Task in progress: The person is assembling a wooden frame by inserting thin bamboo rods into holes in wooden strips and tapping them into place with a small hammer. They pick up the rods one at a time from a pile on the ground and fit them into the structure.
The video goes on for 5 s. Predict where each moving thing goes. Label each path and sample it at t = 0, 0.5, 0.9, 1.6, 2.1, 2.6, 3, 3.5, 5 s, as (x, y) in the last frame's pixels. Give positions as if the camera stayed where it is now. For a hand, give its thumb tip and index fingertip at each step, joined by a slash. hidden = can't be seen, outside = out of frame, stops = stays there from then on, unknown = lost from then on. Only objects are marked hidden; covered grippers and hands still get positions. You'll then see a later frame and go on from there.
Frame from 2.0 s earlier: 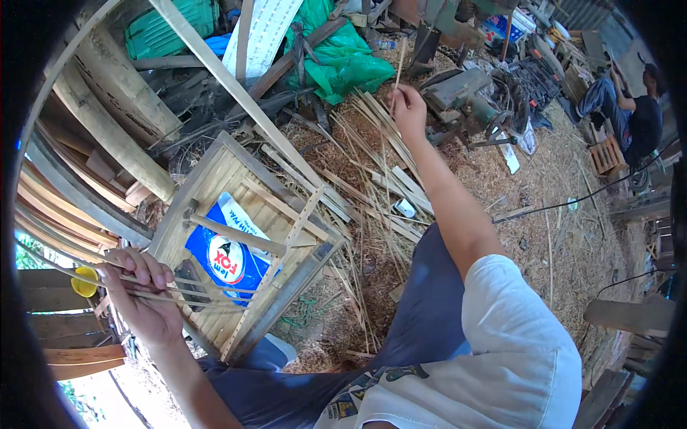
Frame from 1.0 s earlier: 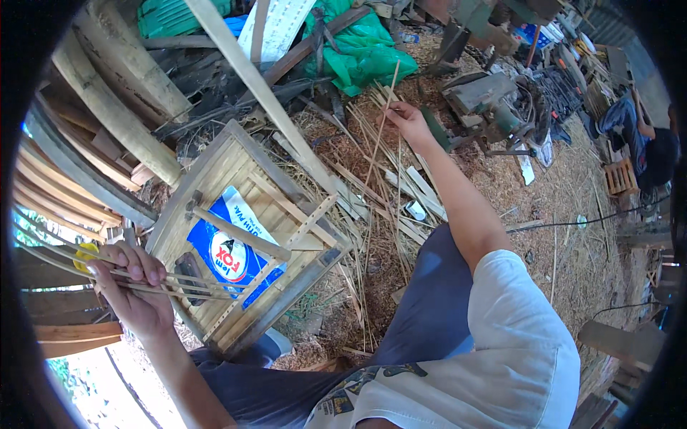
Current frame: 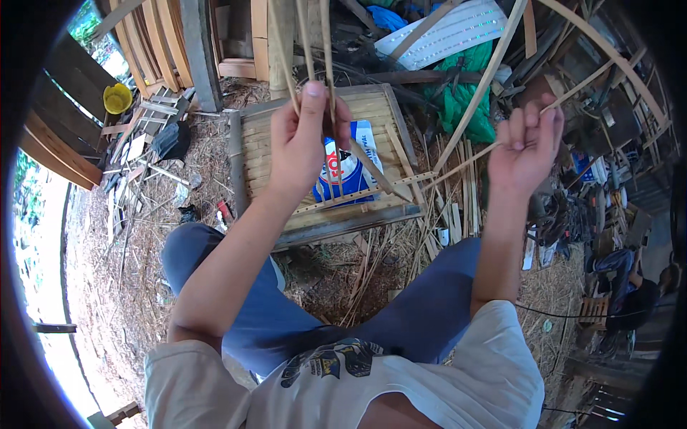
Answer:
wooden frame with bamboo bars: (320, 118) (329, 75) (335, 68) (334, 66) (333, 65) (322, 69) (325, 59) (322, 56) (333, 53)
thin bamboo rod: (505, 139) (440, 101) (421, 102) (386, 87) (384, 74) (369, 69) (372, 65) (360, 57) (369, 54)
left hand: (307, 78)/(343, 114) (328, 66)/(353, 104) (330, 70)/(355, 107) (327, 71)/(349, 96) (325, 75)/(346, 94) (321, 1)/outside outside outside outside
right hand: (549, 112)/(542, 94) (441, 103)/(434, 88) (431, 96)/(421, 80) (389, 83)/(380, 81) (380, 80)/(374, 76) (364, 84)/(360, 79) (367, 74)/(362, 59) (364, 66)/(359, 45) outside

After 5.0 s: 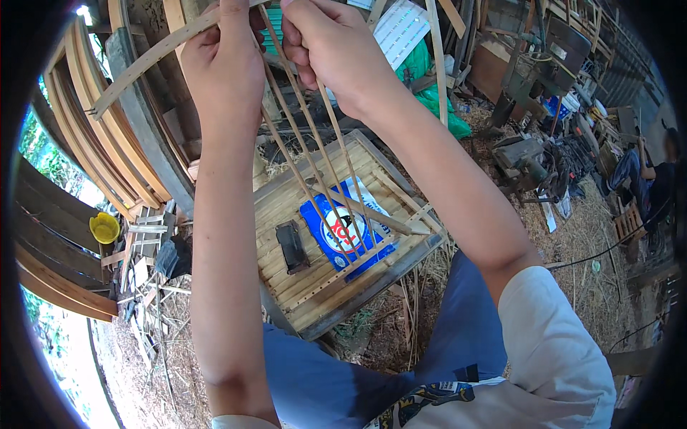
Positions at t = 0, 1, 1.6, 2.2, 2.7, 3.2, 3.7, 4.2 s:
wooden frame with bamboo bars: (295, 131) (291, 135) (292, 136) (297, 139) (291, 132) (292, 136) (296, 139) (294, 146)
left hand: outside/(251, 16) (227, 2)/(241, 41) (227, 3)/(243, 42) (233, 7)/(245, 35) (230, 11)/(253, 38) (227, 12)/(250, 35) (230, 8)/(253, 30) (227, 1)/(249, 17)
right hand: outside/(286, 36) (276, 12)/(299, 42) (274, 19)/(295, 46) (271, 22)/(271, 48) (270, 22)/(277, 53) (269, 22)/(269, 51) (276, 17)/(271, 50) (390, 167)/(392, 169)

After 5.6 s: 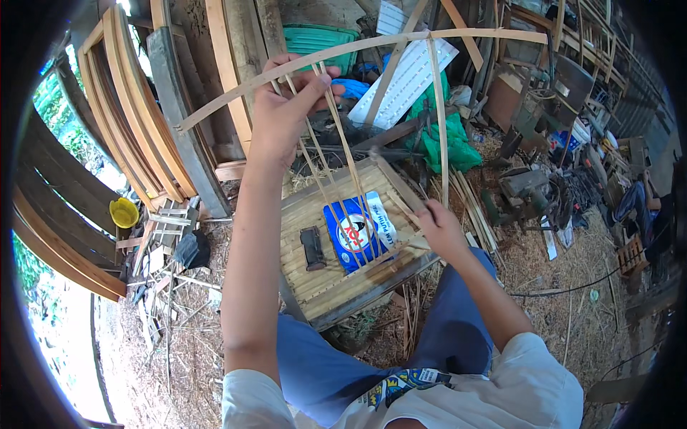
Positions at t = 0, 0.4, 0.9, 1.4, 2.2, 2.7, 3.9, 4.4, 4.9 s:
wooden frame with bamboo bars: (317, 148) (321, 155) (328, 172) (325, 163) (333, 186) (331, 182) (338, 169) (349, 184) (347, 182)
thin bamboo rod: (342, 137) (347, 145) (352, 161) (353, 151) (359, 173) (359, 173) (364, 149) (374, 169) (371, 164)
small wooden-handled hammer: (403, 190) (431, 207) (426, 211) (449, 100) (391, 170) (393, 197) (434, 56) (451, 73) (440, 57)
left hand: (326, 73)/(310, 61) (326, 80)/(310, 58) (325, 83)/(324, 75) (340, 88)/(338, 71) (339, 84)/(330, 89) (339, 78)/(328, 73) (354, 89)/(348, 79) (360, 81)/(348, 66) (364, 88)/(345, 61)
right hand: (420, 209)/(423, 209) (432, 249)/(427, 249) (438, 246)/(433, 252) (479, 153)/(468, 163) (398, 211)/(398, 210) (396, 226)/(395, 229) (453, 105)/(439, 102) (437, 59)/(439, 78) (415, 44)/(419, 48)

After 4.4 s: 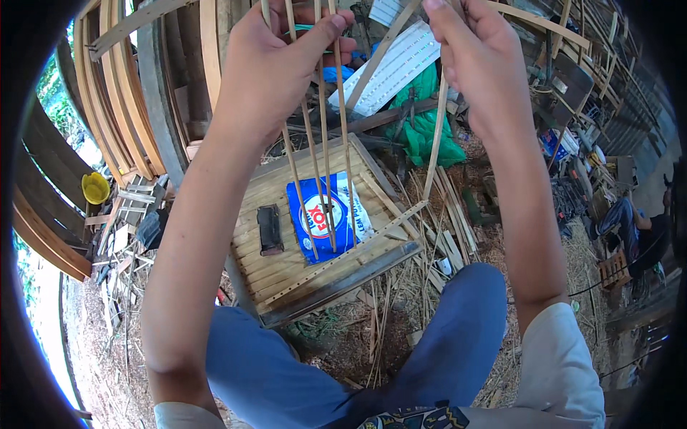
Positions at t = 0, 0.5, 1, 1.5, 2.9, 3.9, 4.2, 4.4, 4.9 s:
thin bamboo rod: (343, 123) (340, 113) (338, 112) (337, 112) (335, 121) (340, 106) (343, 113) (336, 120) (343, 133)
small wooden-handled hammer: (449, 9) outside outside outside outside hidden hidden outside (355, 174)
left hand: (336, 13)/(325, 0) (338, 14)/outside (334, 17)/outside (333, 20)/outside (330, 25)/(318, 7) (334, 31)/(327, 8) (337, 32)/(330, 7) (332, 31)/(321, 8) (331, 34)/(333, 23)
right hand: outside/(433, 19) outside outside outside outside unknown

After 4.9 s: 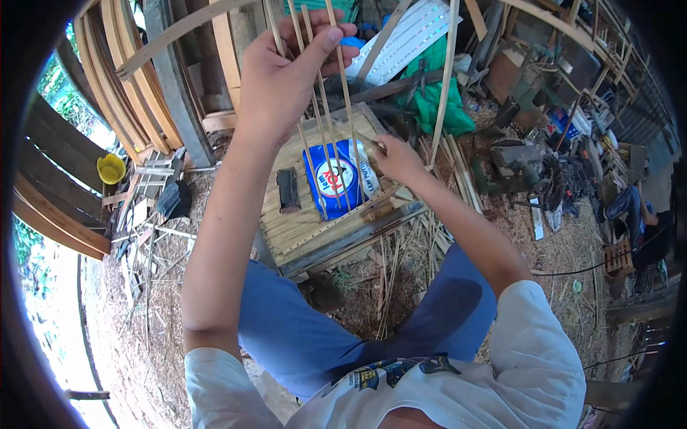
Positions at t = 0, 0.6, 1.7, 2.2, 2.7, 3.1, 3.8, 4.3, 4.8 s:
wooden frame with bamboo bars: (319, 118) (322, 120) (310, 99) (313, 109) (315, 107) (312, 105) (314, 106) stops
thin bamboo rod: (348, 105) (351, 113) (340, 86) (337, 100) (341, 98) (346, 93) (355, 90) stops
left hand: (335, 28)/(337, 16) (326, 22)/(319, 18) (291, 23)/(309, 28) (290, 30)/(302, 29) (292, 31)/(308, 28) (292, 29)/(313, 25) (292, 30)/(309, 22) (294, 30)/(310, 22) (300, 31)/(318, 22)
right hand: (375, 149)/(378, 139) (343, 187)/(340, 182) (339, 182)/(336, 182) (343, 182)/(338, 180) (344, 179)/(340, 181) (346, 175)/(341, 179) (348, 173)/(343, 175) stops

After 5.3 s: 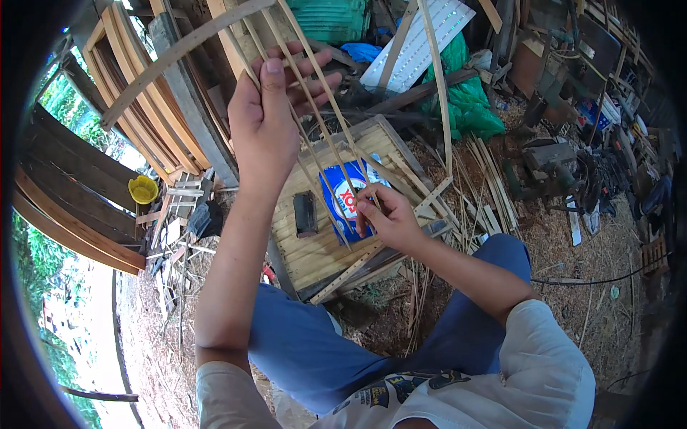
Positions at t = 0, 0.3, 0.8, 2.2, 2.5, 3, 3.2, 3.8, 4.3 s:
wooden frame with bamboo bars: (303, 133) (313, 153) (319, 155) (304, 163) stops
thin bamboo rod: (337, 113) (348, 140) (351, 140) (342, 135) stops
left hand: (268, 55)/(297, 46) (269, 51)/(295, 46) (276, 41)/(296, 41) (274, 87)/(277, 94) (279, 90)/(275, 101) (279, 89)/(278, 83) (283, 87)/(283, 85) (286, 94)/(281, 80) (280, 95)/(274, 75)
right hand: (359, 203)/(356, 201) (360, 201)/(358, 202) (351, 193)/(351, 195) stops

